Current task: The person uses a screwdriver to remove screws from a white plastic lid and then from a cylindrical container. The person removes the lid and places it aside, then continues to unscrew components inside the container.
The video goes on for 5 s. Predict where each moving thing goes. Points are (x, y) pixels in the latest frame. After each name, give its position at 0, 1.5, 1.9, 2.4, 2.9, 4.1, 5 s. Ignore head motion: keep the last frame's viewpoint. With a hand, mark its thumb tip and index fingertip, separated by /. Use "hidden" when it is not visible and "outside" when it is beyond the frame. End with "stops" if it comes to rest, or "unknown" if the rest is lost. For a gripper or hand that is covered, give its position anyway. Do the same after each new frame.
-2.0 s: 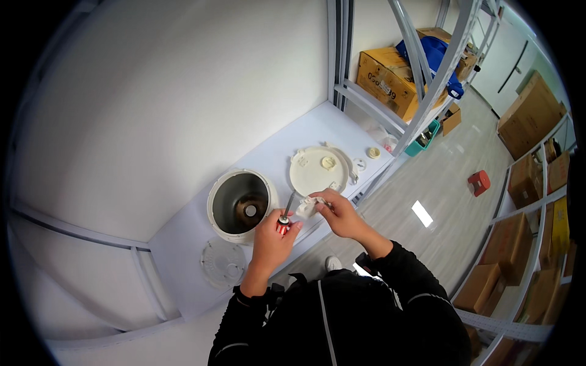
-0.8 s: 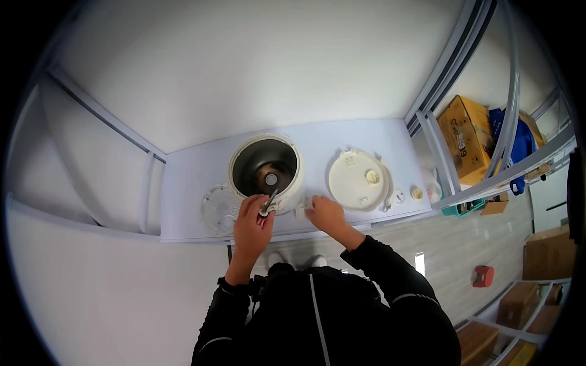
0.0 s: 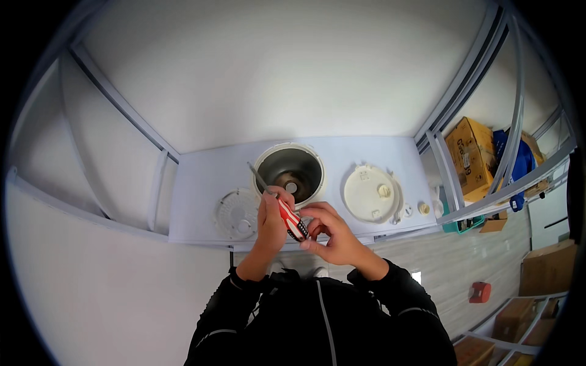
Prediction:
red and white screwdriver: (286, 212) (303, 186) (303, 183) (338, 172) (351, 184) (365, 204) (329, 186)
left hand: (265, 193)/(285, 199) (273, 204)/(266, 186) (274, 205)/(265, 186) (289, 214)/(271, 190) (287, 216)/(272, 199) (275, 194)/(256, 170) (268, 191)/(254, 171)
right hand: (300, 247)/(300, 208) (300, 185)/(311, 178) (301, 182)/(311, 177) (355, 186)/(359, 170) (381, 213)/(383, 188) (382, 202)/(384, 190) (320, 185)/(325, 166)

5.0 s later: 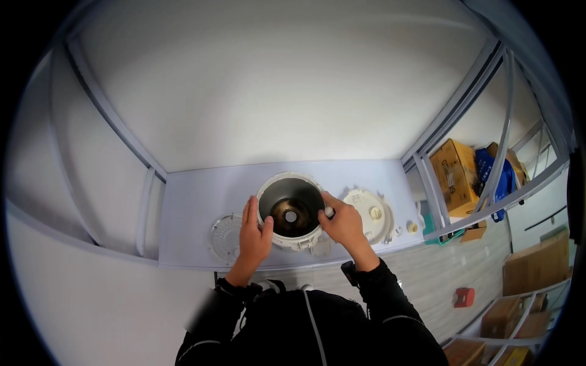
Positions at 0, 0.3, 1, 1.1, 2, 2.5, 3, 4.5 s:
red and white screwdriver: (329, 212) (330, 211) (326, 211) (326, 211) (316, 199) (349, 216) (381, 235) (364, 249)
small white plastic cover: (320, 247) (320, 247) (320, 247) (320, 247) (320, 247) (320, 247) (320, 247) (348, 244)
left hand: (268, 218)/(253, 197) (272, 211)/(255, 186) (288, 209)/(271, 177) (288, 209)/(272, 178) (288, 208)/(274, 177) (311, 233)/(311, 220) (323, 272)/(326, 259) (342, 262)/(347, 243)
right hand: (320, 211)/(324, 193) (322, 212)/(324, 194) (320, 213)/(323, 195) (319, 212)/(322, 194) (316, 205)/(314, 180) (340, 220)/(345, 197) (369, 238)/(370, 223) (352, 262)/(350, 245)

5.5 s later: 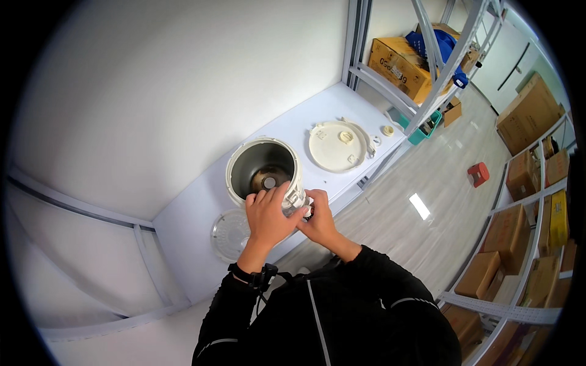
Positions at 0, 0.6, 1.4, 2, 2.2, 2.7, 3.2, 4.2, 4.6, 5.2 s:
red and white screwdriver: (309, 209) (306, 210) (306, 208) (308, 205) (313, 204) (341, 187) (379, 166) (386, 144) stops
tiny metal screw: (325, 182) (325, 182) (325, 182) (325, 182) (325, 182) (325, 182) hidden hidden (332, 163) (332, 166)
left hand: (304, 208)/(289, 184) (302, 204)/(291, 183) (299, 200)/(289, 183) (298, 199)/(288, 182) (298, 200)/(287, 182) (296, 192)/(282, 176) (331, 190)/(325, 181) (326, 170)/(328, 168) stops
right hand: (292, 217)/(305, 191) (290, 213)/(303, 189) (290, 210)/(303, 186) (294, 209)/(304, 189) (296, 209)/(306, 185) (327, 194)/(334, 170) (367, 170)/(368, 158) (401, 132)/(397, 123) (408, 136)/(399, 123) (409, 135)/(400, 123)

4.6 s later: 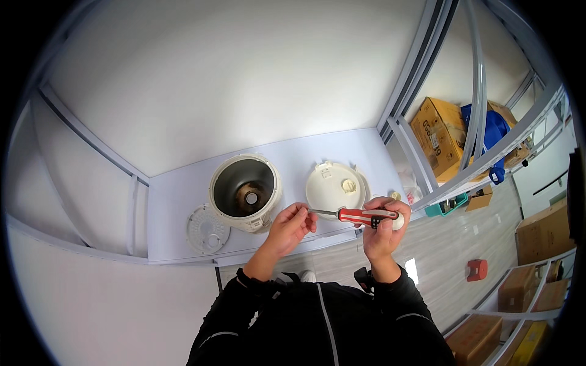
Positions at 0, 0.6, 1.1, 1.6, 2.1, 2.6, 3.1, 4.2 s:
red and white screwdriver: (355, 216) (356, 218) (343, 217) (331, 248) (293, 268) (283, 268) (281, 265) (287, 260)
tiny metal screw: (309, 210) (308, 213) (296, 208) (296, 215) (275, 232) hidden hidden hidden
left hand: (301, 209)/(307, 210) (301, 211)/(307, 210) (289, 208)/(295, 206) (289, 212)/(298, 213) (270, 228)/(280, 229) (268, 227)/(275, 229) (266, 226)/(275, 227) (273, 230)/(280, 232)
right hand: (387, 223)/(388, 203) (388, 223)/(390, 203) (359, 226)/(366, 207) (335, 266)/(335, 245) (295, 286)/(295, 265) (282, 285)/(286, 265) (279, 281)/(285, 261) (298, 269)/(299, 261)

